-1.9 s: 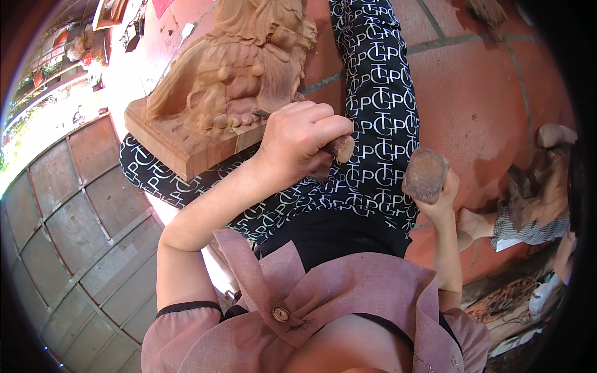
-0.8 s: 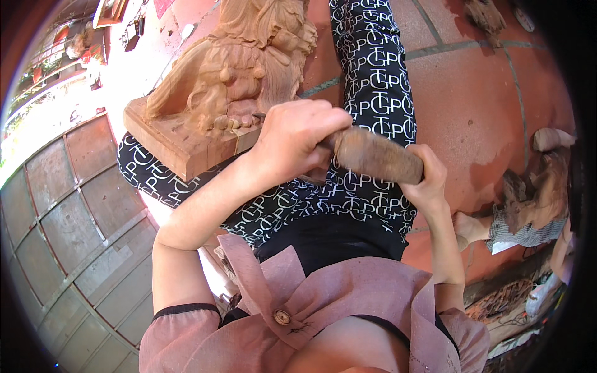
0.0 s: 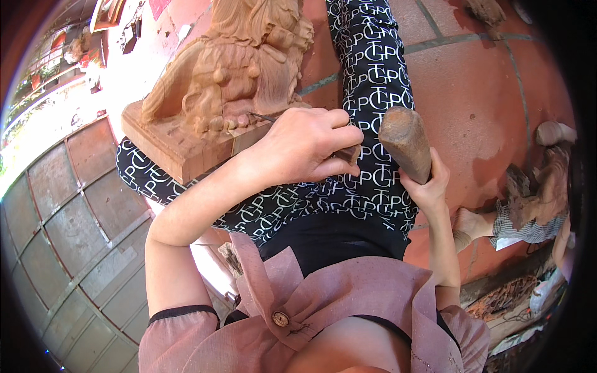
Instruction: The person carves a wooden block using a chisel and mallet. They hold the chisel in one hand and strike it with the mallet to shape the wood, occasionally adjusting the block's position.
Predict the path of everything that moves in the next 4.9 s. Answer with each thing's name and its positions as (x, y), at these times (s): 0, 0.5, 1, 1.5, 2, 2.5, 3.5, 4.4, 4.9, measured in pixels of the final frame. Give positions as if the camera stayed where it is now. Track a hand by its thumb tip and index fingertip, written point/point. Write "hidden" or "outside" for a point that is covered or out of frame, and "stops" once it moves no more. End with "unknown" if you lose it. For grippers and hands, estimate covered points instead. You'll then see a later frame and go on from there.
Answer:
wood-handled chisel: (312, 139) (312, 141) (311, 138) (320, 144) (312, 137) (323, 139) (124, 87) (216, 106) (224, 103)
long wooden mallet: (409, 147) (407, 153) (393, 165) (398, 156) (401, 161) (409, 158) (449, 158) (449, 146) (367, 86)
left hand: (352, 168)/(348, 146) (346, 175)/(339, 152) (335, 162)/(340, 145) (351, 170)/(362, 148) (339, 166)/(351, 141) (346, 153)/(358, 135) (57, 101)/(66, 62) (233, 122)/(225, 111) (243, 117)/(238, 108)
right hand: (404, 171)/(412, 153) (404, 176)/(411, 156) (409, 156)/(413, 145) (409, 151)/(413, 138) (407, 157)/(413, 143) (410, 156)/(416, 141) (416, 146)/(427, 131) (417, 145)/(425, 133) (394, 134)/(411, 103)

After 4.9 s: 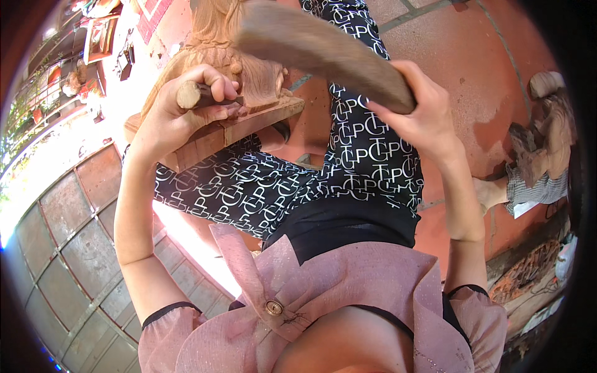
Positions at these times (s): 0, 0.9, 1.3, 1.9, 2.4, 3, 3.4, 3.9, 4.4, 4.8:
wood-handled chisel: (209, 96) (214, 95) (218, 79) (217, 64) (216, 66) (198, 66) (208, 92) (228, 96) (212, 94) (199, 92)
long wooden mallet: (340, 61) (299, 59) (293, 57) (322, 16) (285, 16) (299, 28) (286, 44) (265, 51) (316, 77) (301, 83)
left hand: (228, 107)/(222, 99) (229, 109)/(226, 82) (223, 79)/(217, 61) (226, 64)/(221, 43) (224, 70)/(221, 48) (206, 79)/(203, 52) (218, 102)/(221, 81) (237, 112)/(239, 90) (229, 89)/(228, 73) (224, 89)/(222, 65)
right hand: (377, 102)/(385, 67) (355, 97)/(347, 56) (353, 99)/(347, 55) (327, 35)/outside (353, 28)/outside (362, 71)/outside (345, 85)/(314, 19) (343, 95)/(336, 42) (364, 100)/(350, 68) (356, 115)/(347, 79)

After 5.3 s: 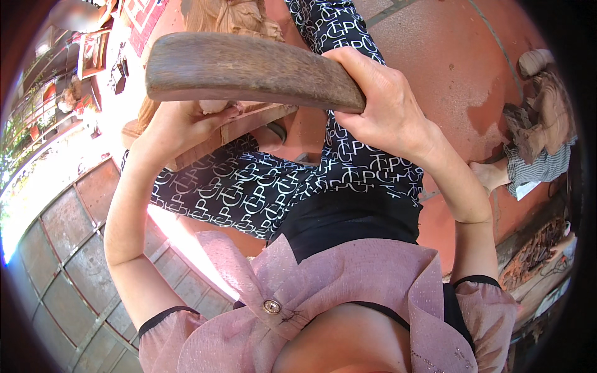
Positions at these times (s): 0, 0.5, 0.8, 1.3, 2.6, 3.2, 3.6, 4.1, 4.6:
wood-handled chisel: (219, 105) (208, 78) (200, 60) (324, 66) (282, 67) (297, 69) (282, 67) (272, 65) (304, 78)
long wooden mallet: (275, 74) (310, 95) (334, 49) (413, 107) (380, 80) (389, 88) (389, 91) (377, 77) (393, 108)
left hand: (233, 111)/(234, 89) (245, 108)/(248, 81) (220, 68)/(213, 49) (360, 64)/(353, 47) (313, 43)/(302, 35) (333, 51)/(326, 33) (316, 42)/(304, 32) (298, 42)/(287, 27) (353, 69)/(339, 54)
right hand: (338, 103)/(326, 63) (352, 100)/(341, 75) (366, 98)/(364, 64) (401, 134)/(402, 95) (372, 97)/(368, 64) (379, 107)/(376, 76) (380, 111)/(377, 83) (373, 104)/(366, 65) (382, 126)/(378, 96)

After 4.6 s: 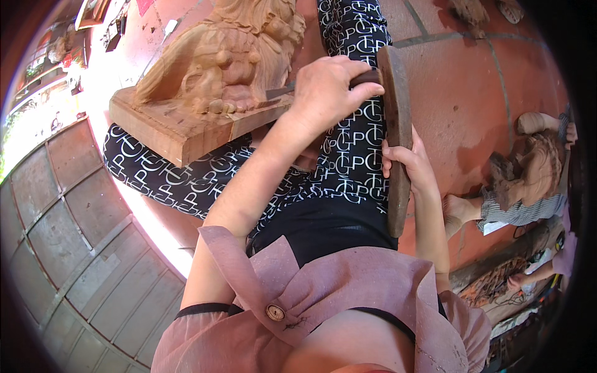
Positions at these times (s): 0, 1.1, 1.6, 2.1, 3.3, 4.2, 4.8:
wood-handled chisel: (326, 85) (342, 118) (319, 131) (303, 132) (304, 136) (306, 128) (309, 136)
long wooden mallet: (399, 135) (398, 137) (398, 120) (376, 135) (369, 181) (380, 172) (379, 153)
left hand: (379, 92)/(368, 72) (372, 138)/(375, 113) (339, 152)/(360, 144) (336, 154)/(345, 151) (330, 158)/(341, 151) (334, 143)/(341, 139) (333, 153)/(343, 147)
right hand: (386, 150)/(387, 120) (386, 154)/(386, 121) (388, 155)/(395, 134) (388, 156)/(399, 140) (388, 161)/(394, 154) (390, 129)/(392, 121) (392, 129)/(395, 121)

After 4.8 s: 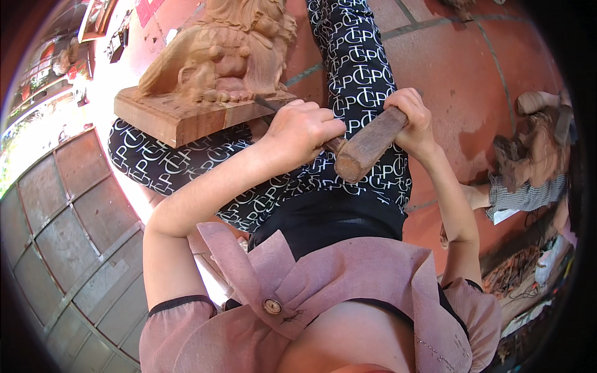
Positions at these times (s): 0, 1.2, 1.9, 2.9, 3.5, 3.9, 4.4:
wood-handled chisel: (303, 125) (293, 122) (303, 112) (300, 122) (301, 118) (288, 124) (276, 132)
long wooden mallet: (376, 139) (369, 120) (377, 133) (376, 136) (374, 138) (368, 147) (350, 170)
left hand: (328, 141)/(337, 133) (316, 136)/(326, 128) (329, 126)/(337, 114) (318, 136)/(335, 124) (323, 137)/(337, 124) (306, 144)/(323, 133) (291, 160)/(308, 150)
right hand: (387, 115)/(389, 105) (392, 105)/(384, 93) (389, 111)/(389, 102) (389, 118)/(390, 108) (389, 120)/(389, 109) (383, 124)/(384, 114) (368, 143)/(367, 133)

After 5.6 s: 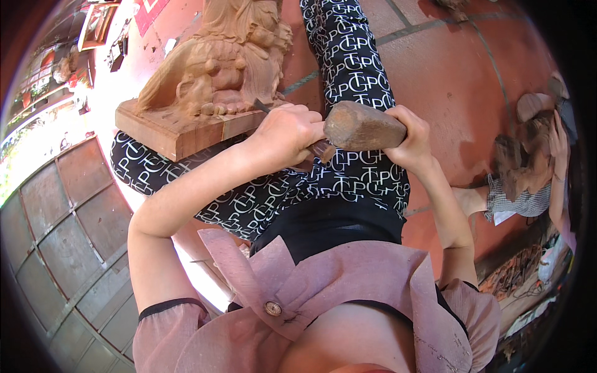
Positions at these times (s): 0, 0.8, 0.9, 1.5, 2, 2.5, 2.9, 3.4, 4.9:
wood-handled chisel: (295, 130) (289, 120) (290, 121) (282, 95) (286, 123) (169, 86) (162, 105) (188, 96) (179, 84)
long wooden mallet: (369, 129) (373, 148) (371, 151) (362, 102) (375, 114) (368, 115) stops
left hand: (315, 147)/(325, 136) (305, 131)/(320, 125) (308, 132)/(322, 126) (312, 102)/(323, 85) (297, 128)/(315, 115) (204, 89)/(188, 70) (167, 112)/(157, 108) (204, 99)/(200, 93) (201, 87)/(193, 84)
right hand: (382, 136)/(384, 121) (380, 133)/(383, 123) (379, 132)/(382, 122) (382, 138)/(382, 111) (364, 123)/(359, 104) (354, 122)/(351, 107) stops

